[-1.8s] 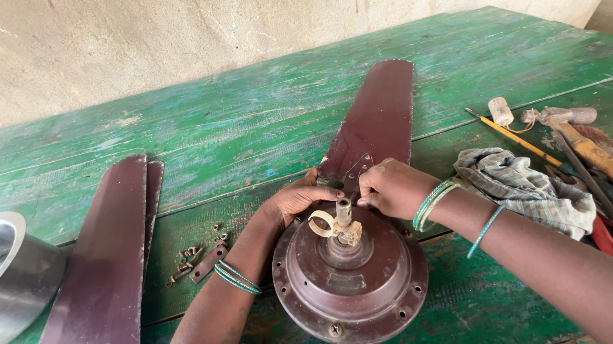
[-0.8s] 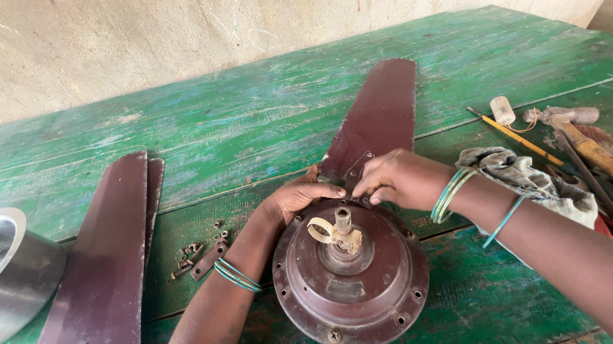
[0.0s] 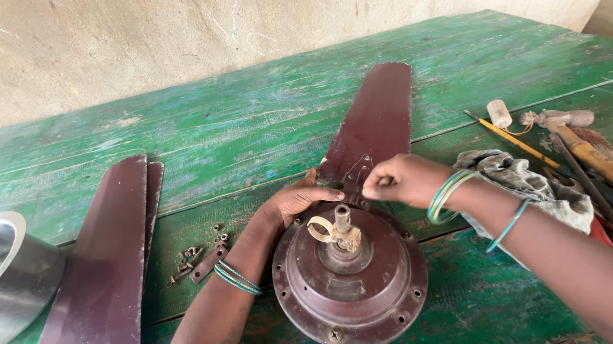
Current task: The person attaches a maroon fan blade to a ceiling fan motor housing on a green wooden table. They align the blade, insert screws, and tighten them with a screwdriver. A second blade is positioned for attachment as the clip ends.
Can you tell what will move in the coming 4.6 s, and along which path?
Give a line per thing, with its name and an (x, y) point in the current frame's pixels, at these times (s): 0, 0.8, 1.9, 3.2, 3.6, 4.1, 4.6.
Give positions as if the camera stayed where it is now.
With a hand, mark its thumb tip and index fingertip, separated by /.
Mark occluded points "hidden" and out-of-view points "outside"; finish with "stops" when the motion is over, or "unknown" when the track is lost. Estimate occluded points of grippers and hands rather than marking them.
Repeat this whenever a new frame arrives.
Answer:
maroon fan blade: (374, 126) (373, 124) (368, 108) (375, 101) (374, 103) (377, 105) (380, 94)
left hand: (340, 197)/(329, 162) (337, 195)/(334, 166) (334, 168)/(331, 152) (337, 170)/(335, 149) (336, 169)/(335, 150) (338, 167)/(338, 149) (338, 167)/(339, 146)
right hand: (369, 198)/(370, 192) (402, 130)/(394, 134) (399, 133)/(396, 129) (352, 187)/(346, 191) (353, 193)/(344, 192) (348, 199)/(338, 196) (350, 199)/(344, 196)

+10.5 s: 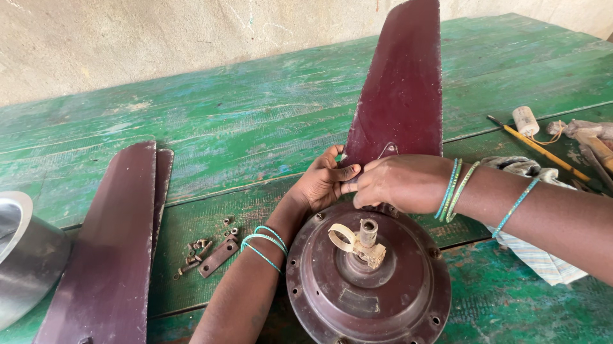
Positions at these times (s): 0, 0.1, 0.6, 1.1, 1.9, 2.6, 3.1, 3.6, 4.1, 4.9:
maroon fan blade: (401, 94) (401, 94) (396, 90) (397, 92) (394, 89) (395, 86) (389, 95) (390, 98) (390, 92) (391, 98)
right hand: (382, 205)/(373, 206) (379, 206)/(378, 205) (374, 203)/(372, 198) (376, 206)/(379, 202) (372, 207)/(378, 200) (370, 204)/(369, 204) (365, 194)/(378, 187) (403, 211)/(388, 204) (394, 205)/(396, 203) (401, 204)/(384, 205)

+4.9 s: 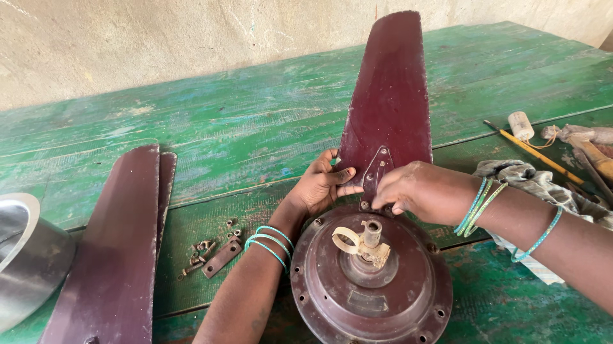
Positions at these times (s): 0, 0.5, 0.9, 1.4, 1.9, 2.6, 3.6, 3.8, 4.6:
right hand: (398, 206)/(381, 207) (396, 206)/(383, 208) (389, 207)/(390, 207) (399, 211)/(390, 210) (374, 195)/(362, 190) (369, 205)/(370, 201) (368, 207)/(368, 201) (368, 207)/(375, 202) (570, 156)/(563, 150)

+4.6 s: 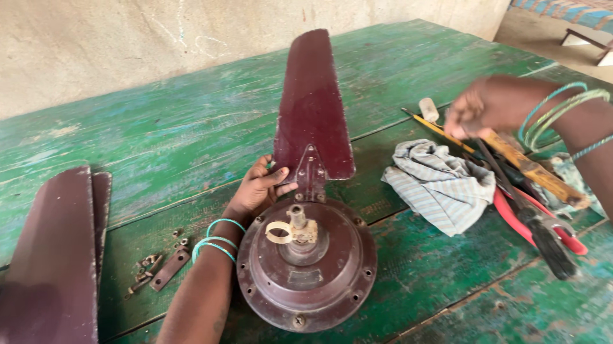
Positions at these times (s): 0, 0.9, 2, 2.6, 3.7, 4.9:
yellow screwdriver with green handle: (462, 144) (443, 137) (350, 118) (338, 92) (334, 93) (344, 89)
right hand: (451, 134)/(448, 130) (461, 143)/(457, 136) (356, 110)/(334, 104) (332, 88)/(328, 108) (325, 111)/(320, 121) (325, 116)/(337, 118)

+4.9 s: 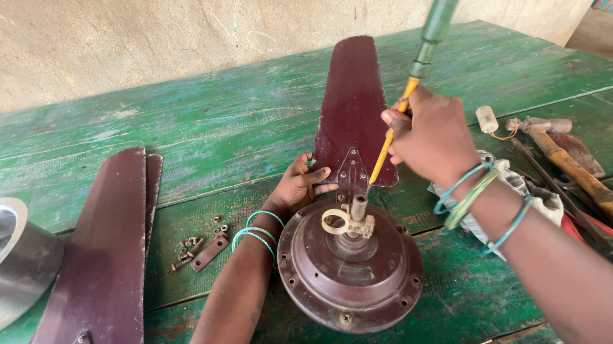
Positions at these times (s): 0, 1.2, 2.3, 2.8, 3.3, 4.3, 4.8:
yellow screwdriver with green handle: (410, 88) (398, 91) (424, 80) (426, 84) (414, 88) (387, 101) (429, 95)
right hand: (385, 116)/(397, 119) (379, 128)/(378, 128) (407, 109)/(403, 108) (413, 121)/(401, 136) (405, 126)/(397, 127) (378, 139)/(370, 136) (401, 126)/(398, 123)

